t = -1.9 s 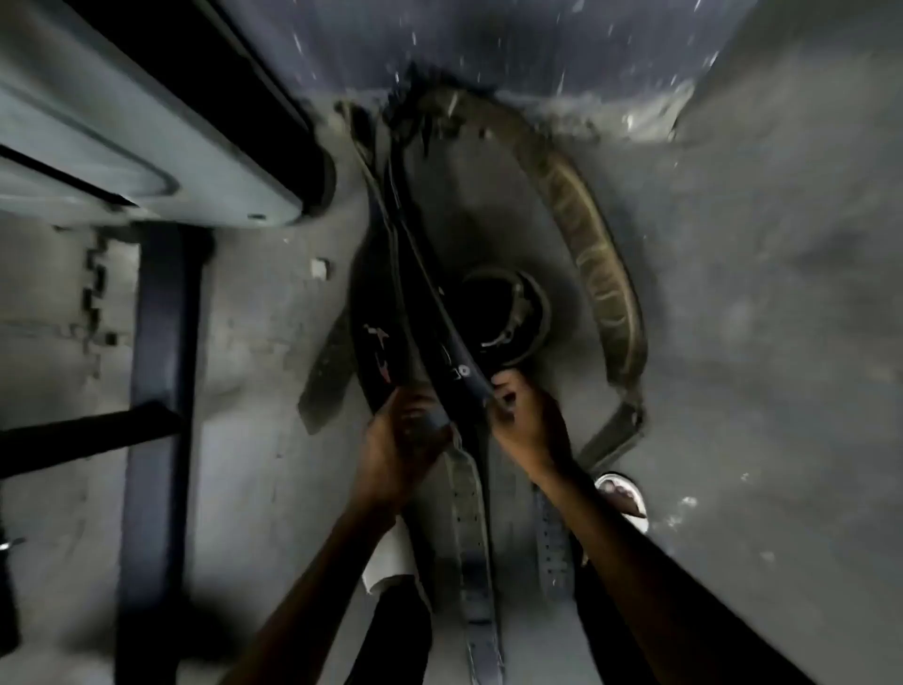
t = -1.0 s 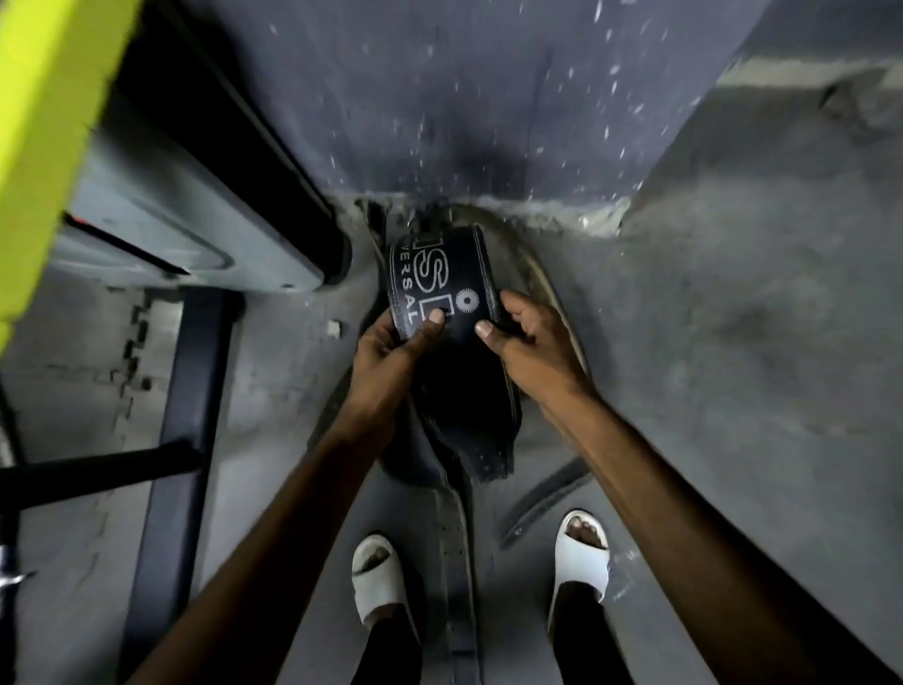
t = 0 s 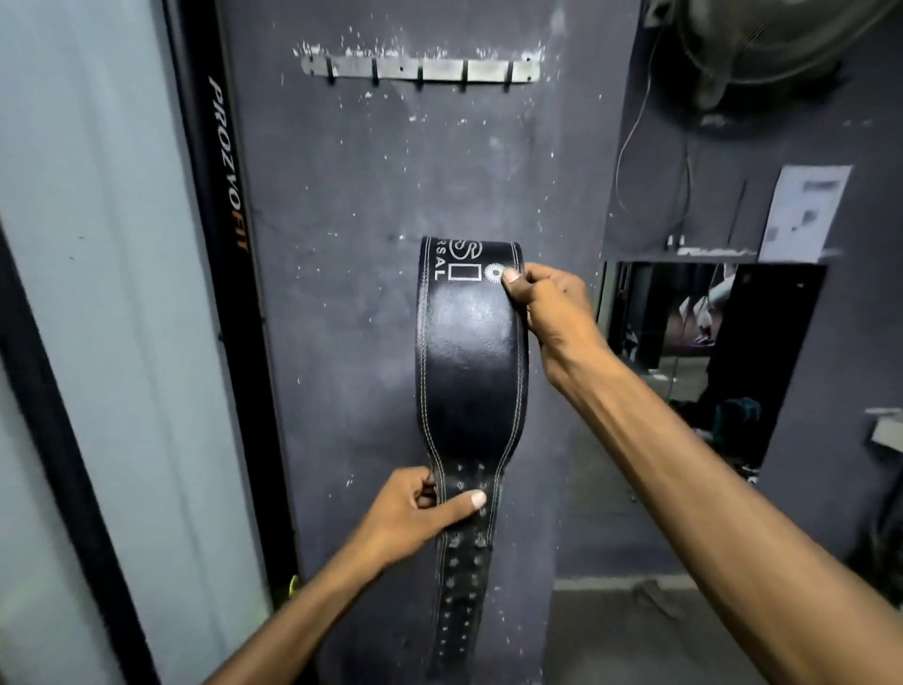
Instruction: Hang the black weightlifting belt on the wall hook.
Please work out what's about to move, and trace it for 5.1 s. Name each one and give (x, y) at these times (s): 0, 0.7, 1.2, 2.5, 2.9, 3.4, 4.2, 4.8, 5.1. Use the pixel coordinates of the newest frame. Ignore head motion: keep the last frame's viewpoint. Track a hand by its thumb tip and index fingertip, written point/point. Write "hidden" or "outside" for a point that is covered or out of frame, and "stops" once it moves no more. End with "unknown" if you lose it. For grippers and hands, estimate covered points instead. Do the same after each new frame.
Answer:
black USI weightlifting belt: (470, 282) (521, 164) (528, 188) (540, 380) (546, 418) (501, 417) (479, 349) (522, 291) (509, 298)
left hand: (481, 502)/(463, 510) (544, 122)/(536, 136) (546, 174)/(535, 155) (580, 145)/(577, 145) (569, 189)/(567, 202) (508, 178)/(513, 186) (476, 155)/(469, 170) (500, 107)/(495, 83) (497, 113)/(498, 106)
right hand: (503, 279)/(490, 291) (558, 324)/(552, 291) (608, 71)/(551, 146) (606, 174)/(602, 172) (585, 173)/(581, 182) (530, 161)/(539, 187) (500, 166)/(515, 161) (519, 108)/(543, 76) (514, 115)/(523, 95)

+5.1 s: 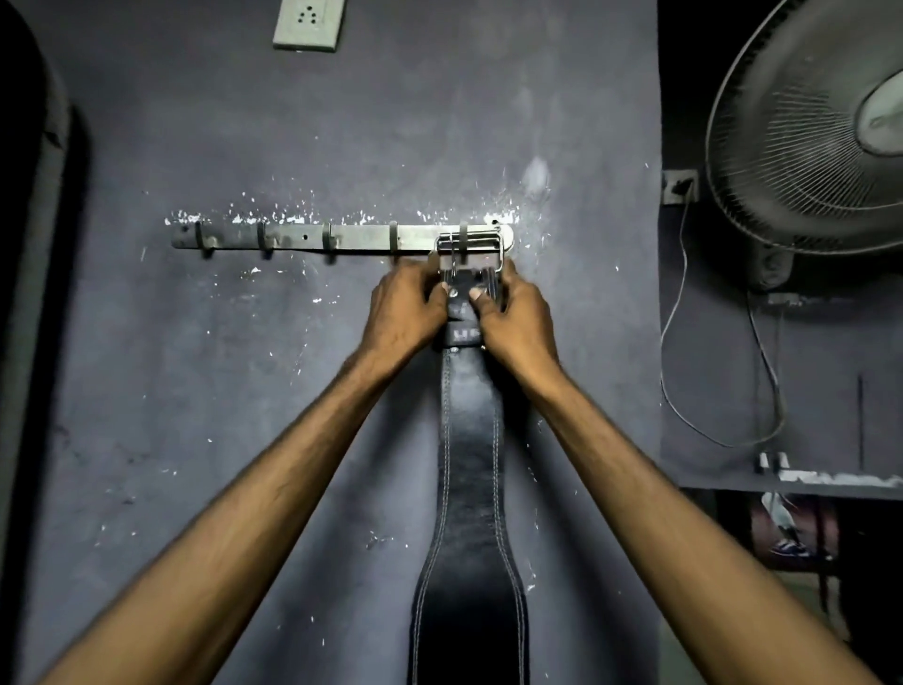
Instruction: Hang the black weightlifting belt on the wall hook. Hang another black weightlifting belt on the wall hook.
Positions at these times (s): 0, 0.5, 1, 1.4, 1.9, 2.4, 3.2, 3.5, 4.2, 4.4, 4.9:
black USI weightlifting belt: (471, 628) outside (424, 199) stops
left hand: (440, 288)/(445, 278) (432, 335)/(429, 286) (355, 489)/(366, 415) outside outside unknown
right hand: (470, 291)/(489, 264) (465, 328)/(473, 287) (433, 459)/(471, 401) outside outside unknown

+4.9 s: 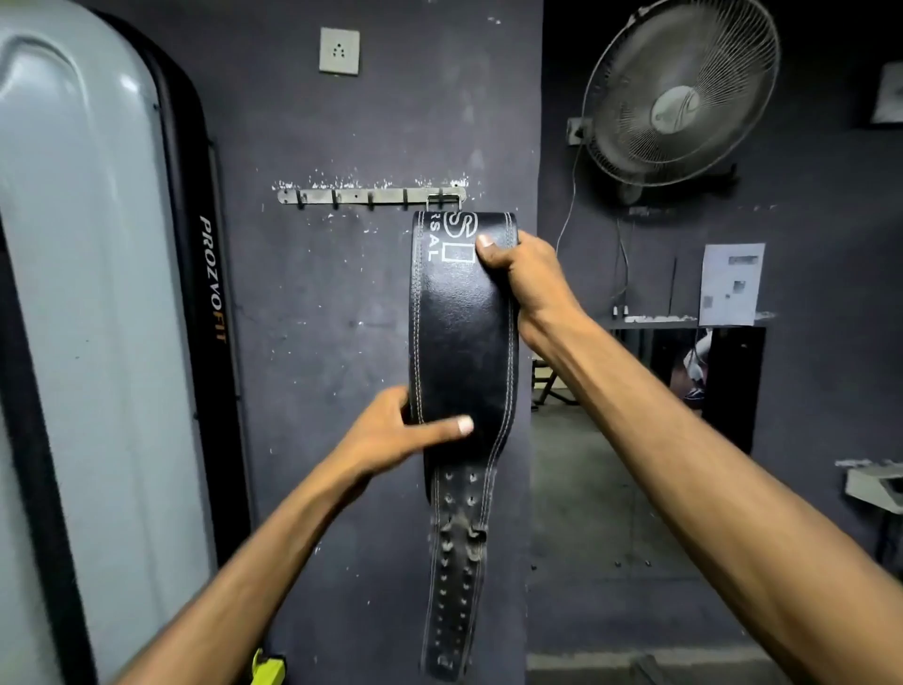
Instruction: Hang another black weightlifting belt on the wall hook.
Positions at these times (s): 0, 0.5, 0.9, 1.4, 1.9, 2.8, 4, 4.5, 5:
black USI weightlifting belt: (463, 254) (479, 246) (442, 266) (395, 324) (365, 409) (281, 501) (398, 385) (398, 366) (392, 365)
left hand: (469, 429)/(463, 405) (460, 234)/(459, 237) (426, 259)/(416, 253) (365, 238)/(378, 263) (354, 297)/(355, 286) (312, 263)/(328, 286) (386, 256)/(389, 263) (396, 246)/(385, 228) (394, 218)/(391, 202)
right hand: (477, 251)/(469, 239) (488, 322)/(486, 311) (467, 347)/(474, 366) (414, 284)/(409, 274) (392, 251)/(390, 261) (331, 292)/(330, 299) (399, 268)/(405, 265) (410, 246)/(417, 224) (411, 221)/(407, 207)

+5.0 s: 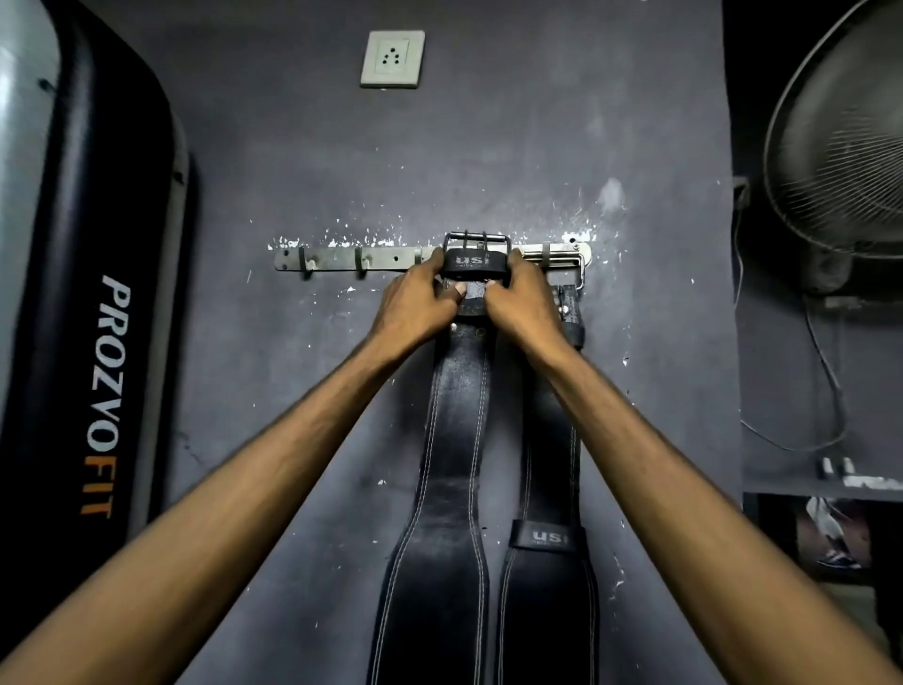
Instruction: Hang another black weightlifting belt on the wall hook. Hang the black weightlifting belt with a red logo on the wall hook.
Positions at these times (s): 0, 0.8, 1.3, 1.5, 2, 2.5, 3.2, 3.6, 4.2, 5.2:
black USI weightlifting belt: (430, 628) outside (473, 302) stops
left hand: (458, 288)/(456, 260) (457, 353)/(449, 323) (366, 588)/(379, 526) outside outside unknown
right hand: (492, 293)/(485, 270) (485, 359)/(504, 308) (448, 549)/(467, 493) outside outside unknown

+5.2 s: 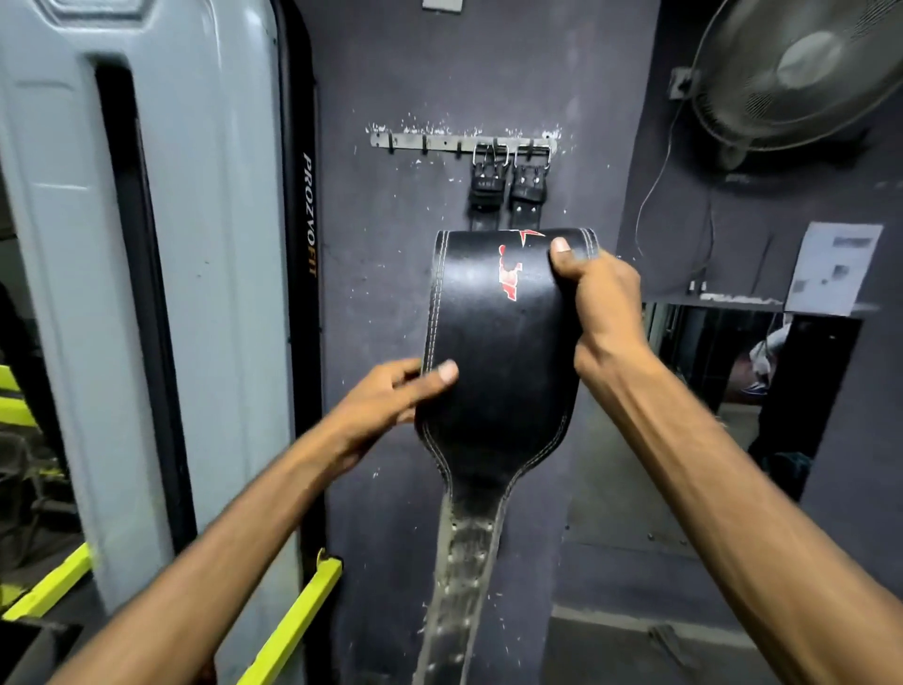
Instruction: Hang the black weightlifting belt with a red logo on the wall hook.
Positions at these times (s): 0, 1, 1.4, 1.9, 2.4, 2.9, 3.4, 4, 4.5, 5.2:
black weightlifting belt with red logo: (508, 275) (494, 252) (509, 331) (552, 410) (559, 459) (498, 431) (430, 376) (435, 326) (446, 307) (435, 350)
left hand: (461, 374)/(456, 392) (460, 206)/(470, 188) (478, 212)/(466, 227) (560, 244)/(548, 230) (541, 208)/(543, 219) (484, 233)/(491, 257) (458, 232)/(455, 224) (441, 186)/(433, 171) (453, 152)/(446, 149) (437, 221)/(434, 194)
right hand: (547, 251)/(560, 252) (560, 255)/(537, 269) (545, 231)/(536, 223) (610, 168)/(584, 185) (583, 249)/(568, 256) (499, 241)/(497, 244) (462, 215)/(460, 227) (453, 197)/(467, 173) (467, 155)/(475, 155) (453, 209)/(463, 182)

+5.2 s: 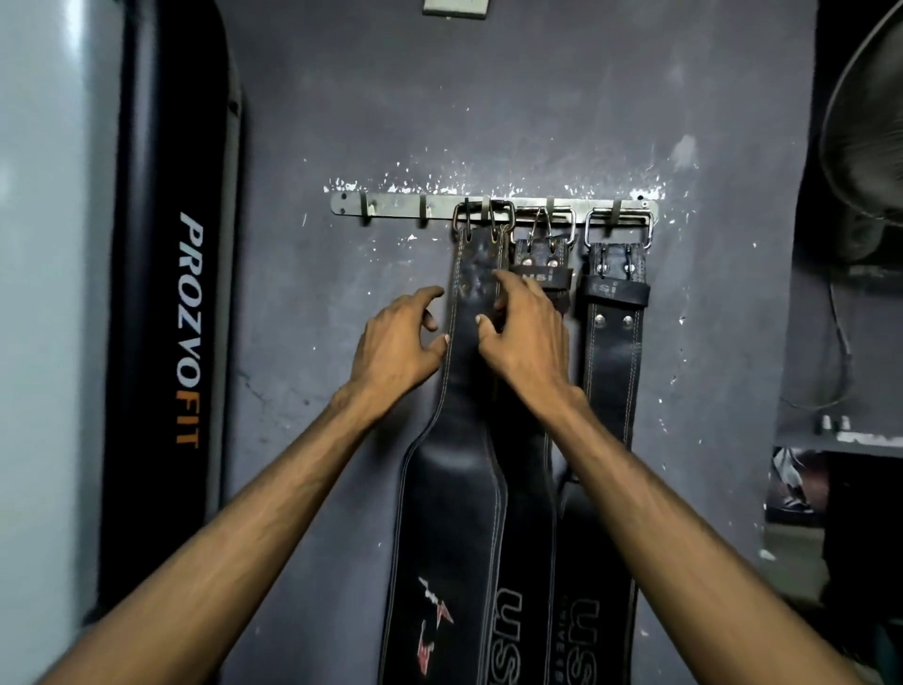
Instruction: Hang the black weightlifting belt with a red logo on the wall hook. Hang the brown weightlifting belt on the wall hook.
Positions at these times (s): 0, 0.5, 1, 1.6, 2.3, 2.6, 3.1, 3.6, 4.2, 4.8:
left hand: (446, 337)/(441, 286) (381, 684)/(388, 619) outside unknown
right hand: (479, 316)/(500, 266) (449, 636)/(457, 586) outside outside outside outside unknown

